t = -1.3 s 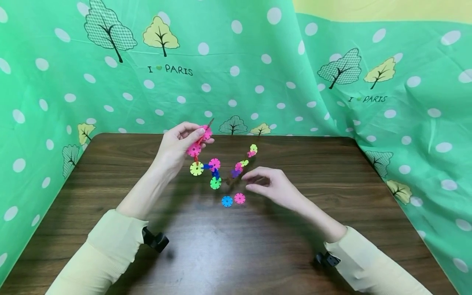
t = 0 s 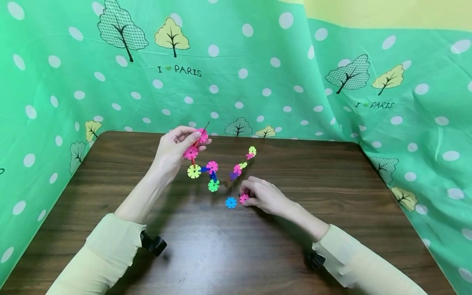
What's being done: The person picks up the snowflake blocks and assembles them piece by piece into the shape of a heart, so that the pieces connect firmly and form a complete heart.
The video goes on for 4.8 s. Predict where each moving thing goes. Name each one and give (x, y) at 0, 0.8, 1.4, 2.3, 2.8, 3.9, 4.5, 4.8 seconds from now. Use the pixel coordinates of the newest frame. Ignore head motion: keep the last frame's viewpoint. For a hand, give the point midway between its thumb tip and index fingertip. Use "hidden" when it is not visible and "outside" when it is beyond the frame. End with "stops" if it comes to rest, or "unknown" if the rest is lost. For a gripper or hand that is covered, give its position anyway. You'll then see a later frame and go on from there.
multicolored snowflake block assembly: (215, 170) (224, 168) (229, 165) (226, 166) (229, 169) (227, 173) (220, 171) (219, 169)
pink snowflake block: (244, 199) (261, 160) (257, 131) (252, 133) (250, 130) (232, 127) (221, 125) (220, 123)
left hand: (207, 133) (224, 131) (241, 140) (242, 141) (242, 141) (239, 130) (227, 127) (226, 125)
right hand: (249, 201) (266, 160) (264, 130) (260, 132) (258, 129) (254, 132) (248, 180) (244, 198)

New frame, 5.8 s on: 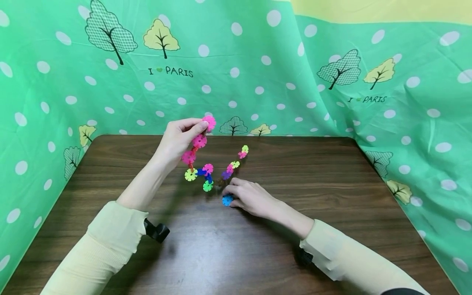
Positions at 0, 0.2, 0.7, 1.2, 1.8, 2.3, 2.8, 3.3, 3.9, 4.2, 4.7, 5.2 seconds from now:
multicolored snowflake block assembly: (209, 169) (209, 169) (211, 169) (211, 169) (212, 169) (211, 169) (211, 169) (211, 169) (212, 166) (213, 165) (216, 167) (220, 160)
pink snowflake block: (209, 123) (209, 124) (211, 124) (212, 125) (212, 124) (213, 125) (218, 126) (229, 133) (236, 134) (236, 136) (235, 134) (228, 119)
light blue snowflake block: (227, 200) (228, 201) (226, 204) (227, 209) (227, 211) (229, 208) (237, 165) (245, 130) (246, 130) (245, 132) (245, 129) (236, 111)
left hand: (216, 124) (216, 125) (218, 125) (219, 126) (219, 127) (219, 127) (225, 128) (235, 135) (243, 138) (243, 137) (244, 135) (235, 120)
right hand: (233, 202) (233, 203) (235, 203) (237, 202) (232, 212) (235, 209) (245, 166) (255, 134) (253, 130) (252, 130) (251, 126) (275, 126)

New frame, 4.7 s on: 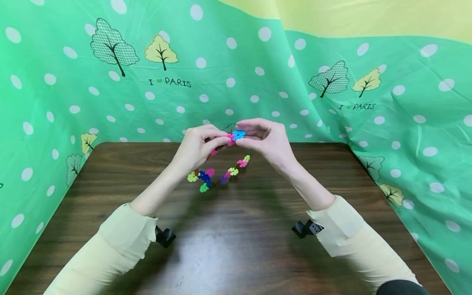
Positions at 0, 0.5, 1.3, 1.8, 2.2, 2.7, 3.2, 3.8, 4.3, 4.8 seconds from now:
multicolored snowflake block assembly: (212, 171) (215, 164) (222, 162) (224, 167) (228, 173) (230, 175) (232, 175) (233, 173) (231, 175) (228, 169)
pink snowflake block: (230, 139) (223, 126) (217, 118) (217, 127) (224, 141) (229, 148) stops
light blue snowflake block: (239, 135) (231, 118) (223, 107) (224, 117) (232, 131) (235, 139) (236, 140) (238, 142) stops
left hand: (238, 141) (230, 126) (224, 119) (224, 130) (231, 142) (235, 148) stops
right hand: (244, 132) (269, 132) (267, 141) (268, 127) (262, 126) (255, 128) (254, 131) (253, 134) (253, 136) (254, 139)

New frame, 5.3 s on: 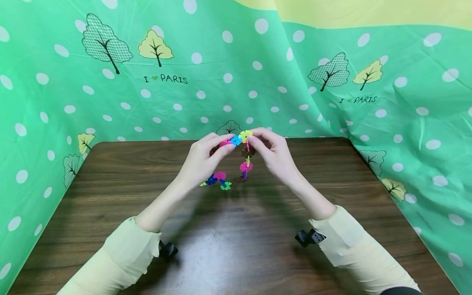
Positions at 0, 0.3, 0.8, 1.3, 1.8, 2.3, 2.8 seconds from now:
multicolored snowflake block assembly: (226, 168) (226, 167) (227, 169) (228, 165) (232, 149) (237, 151) (239, 158)
pink snowflake block: (226, 143) (225, 145) (227, 147) (227, 147) (225, 141) (233, 151) (232, 160)
light blue snowflake block: (236, 141) (235, 142) (236, 145) (237, 145) (236, 140) (243, 150) (241, 163)
left hand: (242, 142) (243, 144) (245, 147) (246, 147) (244, 141) (250, 152) (250, 164)
right hand: (253, 138) (252, 141) (254, 144) (253, 143) (262, 132) (256, 144) (254, 148)

